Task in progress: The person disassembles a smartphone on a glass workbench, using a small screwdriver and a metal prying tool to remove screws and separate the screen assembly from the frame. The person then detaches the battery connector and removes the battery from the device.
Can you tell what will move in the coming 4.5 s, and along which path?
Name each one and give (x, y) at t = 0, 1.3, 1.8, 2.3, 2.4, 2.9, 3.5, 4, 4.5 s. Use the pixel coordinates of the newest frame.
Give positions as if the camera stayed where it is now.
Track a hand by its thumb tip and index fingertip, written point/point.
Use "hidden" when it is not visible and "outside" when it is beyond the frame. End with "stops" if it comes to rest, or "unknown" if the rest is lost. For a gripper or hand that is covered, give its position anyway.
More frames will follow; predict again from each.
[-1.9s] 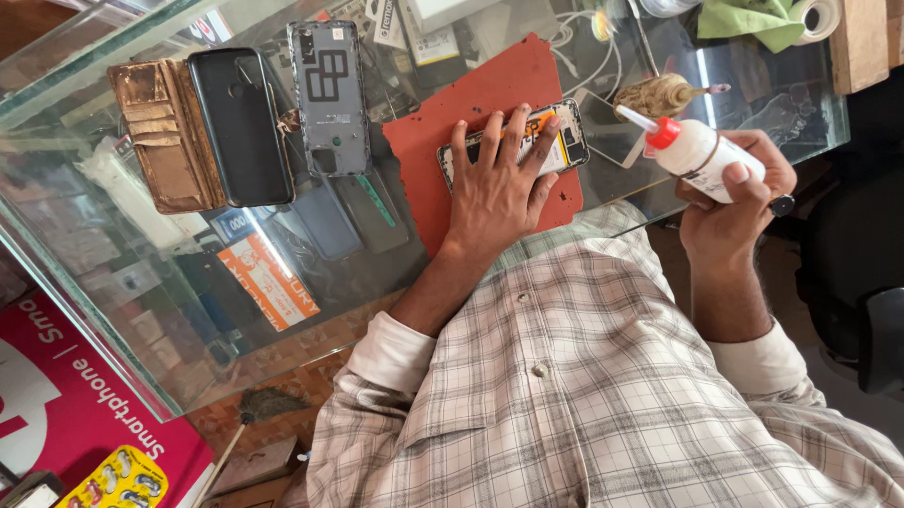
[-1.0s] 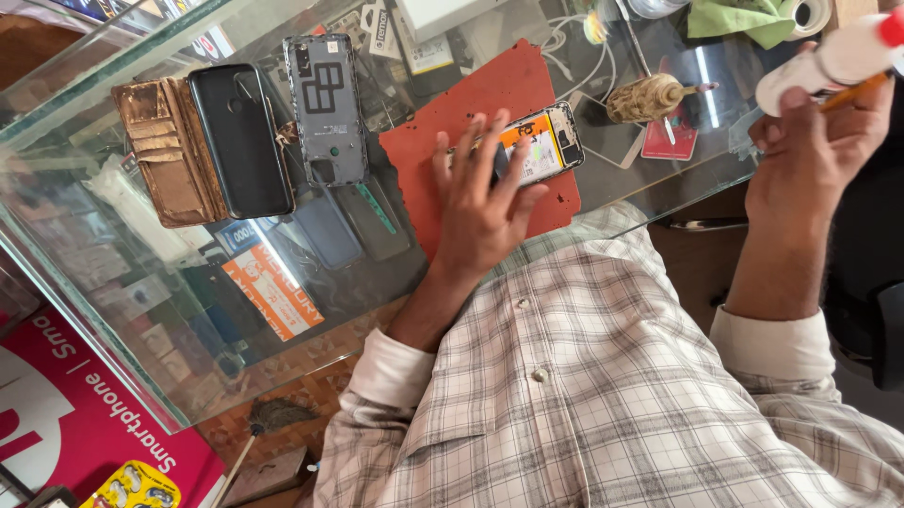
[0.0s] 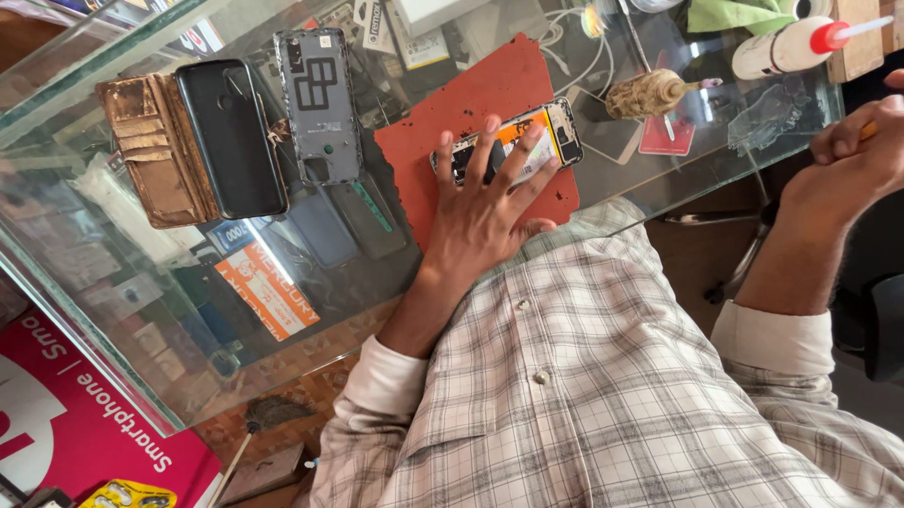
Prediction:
small orange screwdriver: (867, 130) hidden hidden hidden hidden (858, 123) (501, 152) (470, 152) (455, 175)
left hand: (561, 225)/(551, 161) (574, 212)/(536, 129) (577, 201)/(549, 119) (568, 203)/(534, 131) (557, 209)/(528, 133) (548, 210)/(511, 141) (427, 214)/(406, 225) (458, 215)/(405, 178) (457, 213)/(410, 176)
right hand: (892, 113)/(882, 91) outside/(877, 125) (897, 145)/(862, 131) (898, 147)/(856, 135) (898, 144)/(852, 130) (848, 143)/(850, 103) (493, 171)/(523, 139) (465, 170)/(488, 144) (453, 188)/(456, 178)

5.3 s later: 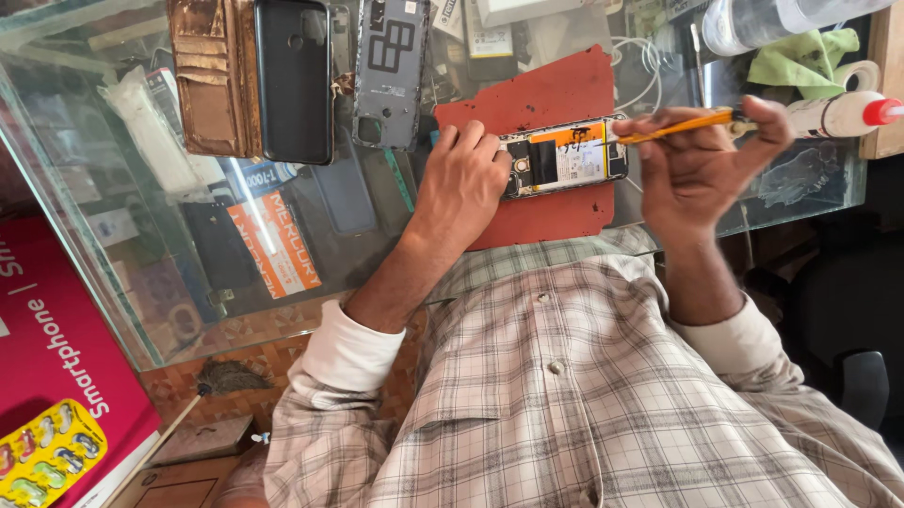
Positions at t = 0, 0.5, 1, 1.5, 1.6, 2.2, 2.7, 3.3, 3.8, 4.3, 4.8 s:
small orange screwdriver: (671, 128) (677, 143) (636, 113) (651, 119) (650, 119) (587, 107) (521, 118) (497, 136) (494, 133) (496, 136) (509, 125)
gray phone back cover: (388, 71) (388, 71) (388, 71) (388, 71) (388, 71) (388, 71) (388, 71) (382, 73) (388, 148) (373, 151) (373, 151)
left hand: (494, 165)/(493, 166) (483, 153)/(481, 145) (560, 206)/(561, 136) (562, 191)/(546, 119) (564, 193)/(547, 116) (498, 200)/(457, 148) (488, 201)/(465, 155) (483, 191)/(446, 151) (481, 233)/(450, 198) (506, 212)/(482, 171) (479, 175)/(473, 155)
right hand: (645, 138)/(741, 99) (649, 151)/(739, 124) (614, 129)/(690, 91) (630, 133)/(704, 103) (629, 134)/(703, 103) (571, 122)/(631, 88) (511, 132)/(540, 102) (482, 142)/(504, 111) (487, 137)/(491, 107) (477, 143)/(499, 97) (513, 132)/(526, 101)

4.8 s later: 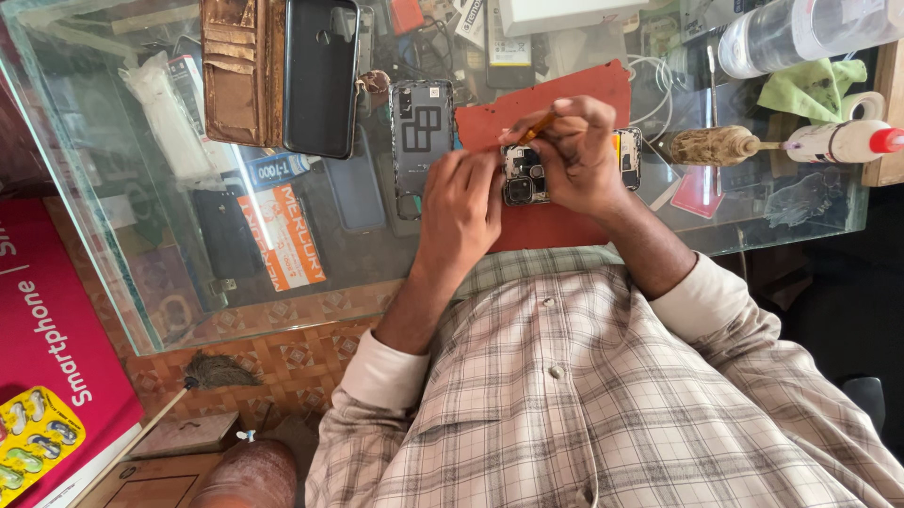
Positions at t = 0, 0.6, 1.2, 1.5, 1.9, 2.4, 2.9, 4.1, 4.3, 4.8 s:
small orange screwdriver: (534, 131) (580, 135) (539, 134) (521, 154) (520, 152) (519, 150) (518, 153) (552, 137) (555, 138) (536, 153)
left hand: (498, 178)/(496, 158) (503, 143)/(498, 138) (458, 160)/(446, 155) (423, 166)/(412, 155) (431, 177)/(426, 165) (507, 197)/(504, 168) (507, 200)/(505, 171) (500, 150)/(494, 146) (497, 152)/(492, 141) (429, 172)/(421, 162)
right hand: (535, 139)/(555, 108) (574, 150)/(618, 109) (527, 158)/(560, 116) (518, 160)/(533, 144) (514, 166)/(515, 160) (506, 147)/(528, 123) (522, 170)/(533, 152) (541, 158)/(585, 109) (541, 158)/(584, 114) (530, 167)/(556, 136)

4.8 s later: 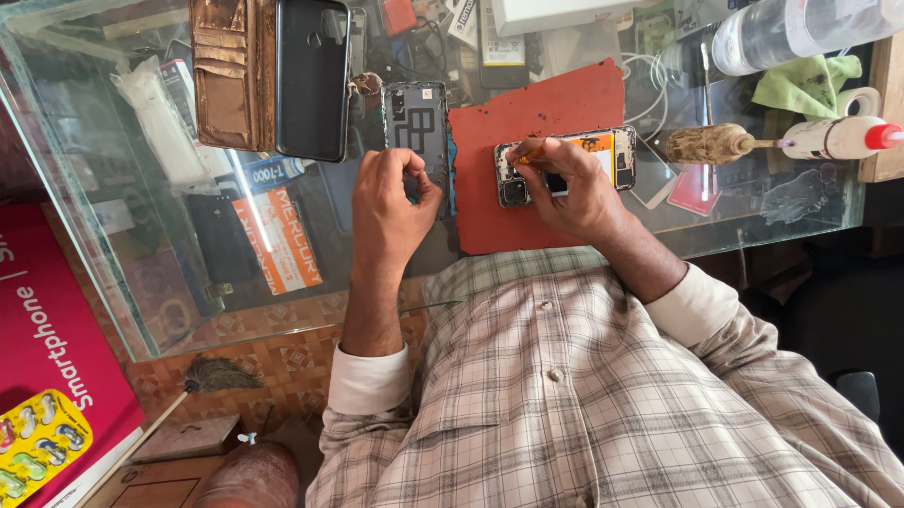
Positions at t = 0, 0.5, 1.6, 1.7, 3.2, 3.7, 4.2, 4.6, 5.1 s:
small orange screwdriver: (530, 155) (520, 164) (562, 131) (563, 132) (511, 174) (509, 178) (507, 181) (515, 172) (522, 166)
left hand: (422, 175)/(414, 166) (428, 180)/(422, 172) (518, 175)/(512, 158) (526, 171)/(518, 159) (503, 204)/(496, 187) stops
right hand: (524, 169)/(548, 139) (520, 173)/(535, 151) (552, 150)/(595, 105) (551, 150)/(600, 102) (495, 190)/(521, 169) (502, 176)/(512, 168) (502, 197)/(517, 186) (493, 181)/(520, 156) (521, 174)/(538, 153)

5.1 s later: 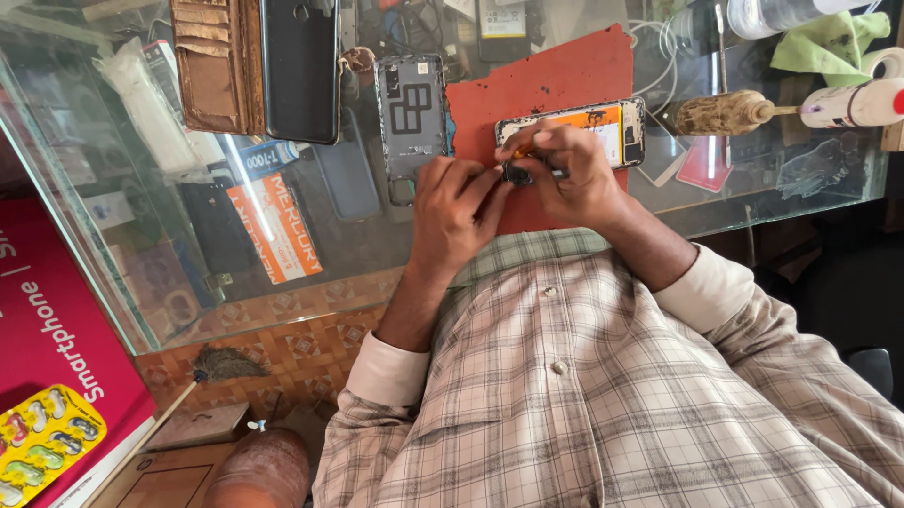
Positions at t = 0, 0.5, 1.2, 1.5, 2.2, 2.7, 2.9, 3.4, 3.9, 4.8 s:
small orange screwdriver: (521, 150) (616, 124) (610, 143) (605, 141) (599, 132) (589, 130) (627, 127) (696, 148) (659, 155) (637, 167)
small black square camera cover: (518, 175) (518, 175) (518, 175) (518, 175) (509, 179) (422, 155) stops
left hand: (506, 186)/(498, 171) (498, 149)/(498, 149) (436, 152)/(431, 148) (423, 151)/(428, 130) (492, 186)/(500, 181) (423, 157)/(413, 150) (438, 162)/(403, 124) (571, 182)/(581, 132) (548, 182)/(554, 140) (563, 197)/(561, 173)
right hand: (521, 158)/(538, 135) (595, 138)/(656, 99) (597, 158)/(653, 114) (589, 157)/(644, 111) (583, 148)/(640, 106) (572, 149)/(624, 109) (610, 136)/(672, 106) (671, 153)/(750, 140) (640, 166)/(700, 149) (607, 182)/(657, 169)

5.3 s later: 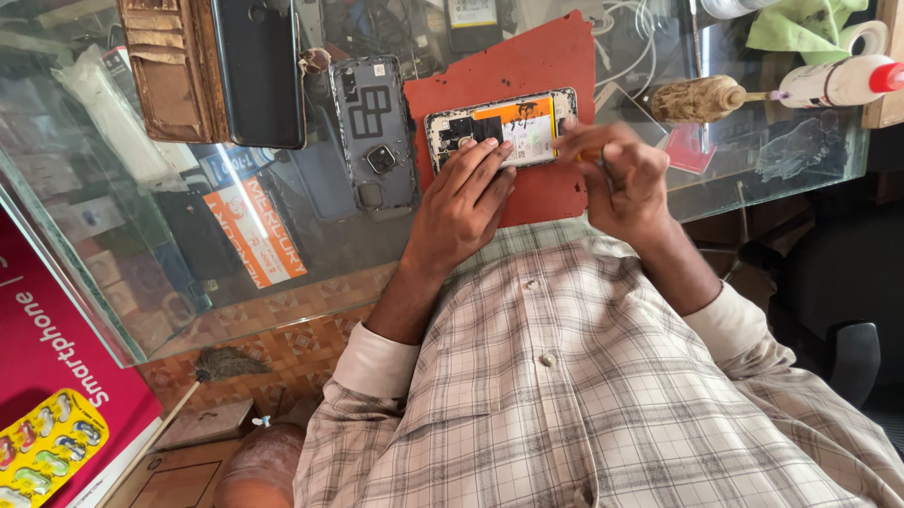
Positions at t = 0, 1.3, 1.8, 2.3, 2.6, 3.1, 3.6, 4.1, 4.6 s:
small orange screwdriver: (589, 157) (598, 137) (626, 138) (613, 138) (606, 153) (597, 150) (597, 148) (594, 156) (605, 143)
left hand: (509, 187)/(511, 169) (555, 172)/(543, 152) (546, 149)/(543, 145) (550, 146)/(545, 137) (532, 161)/(525, 155) (375, 144)/(372, 123) (549, 184)/(552, 157) (552, 184)/(558, 157) (553, 181)/(559, 156)
right hand: (577, 153)/(607, 133) (588, 151)/(635, 108) (602, 152)/(677, 114) (595, 149)/(648, 130) (581, 154)/(644, 140) (587, 148)/(622, 130) (575, 162)/(628, 140) (593, 160)/(613, 154) (585, 147)/(641, 120)

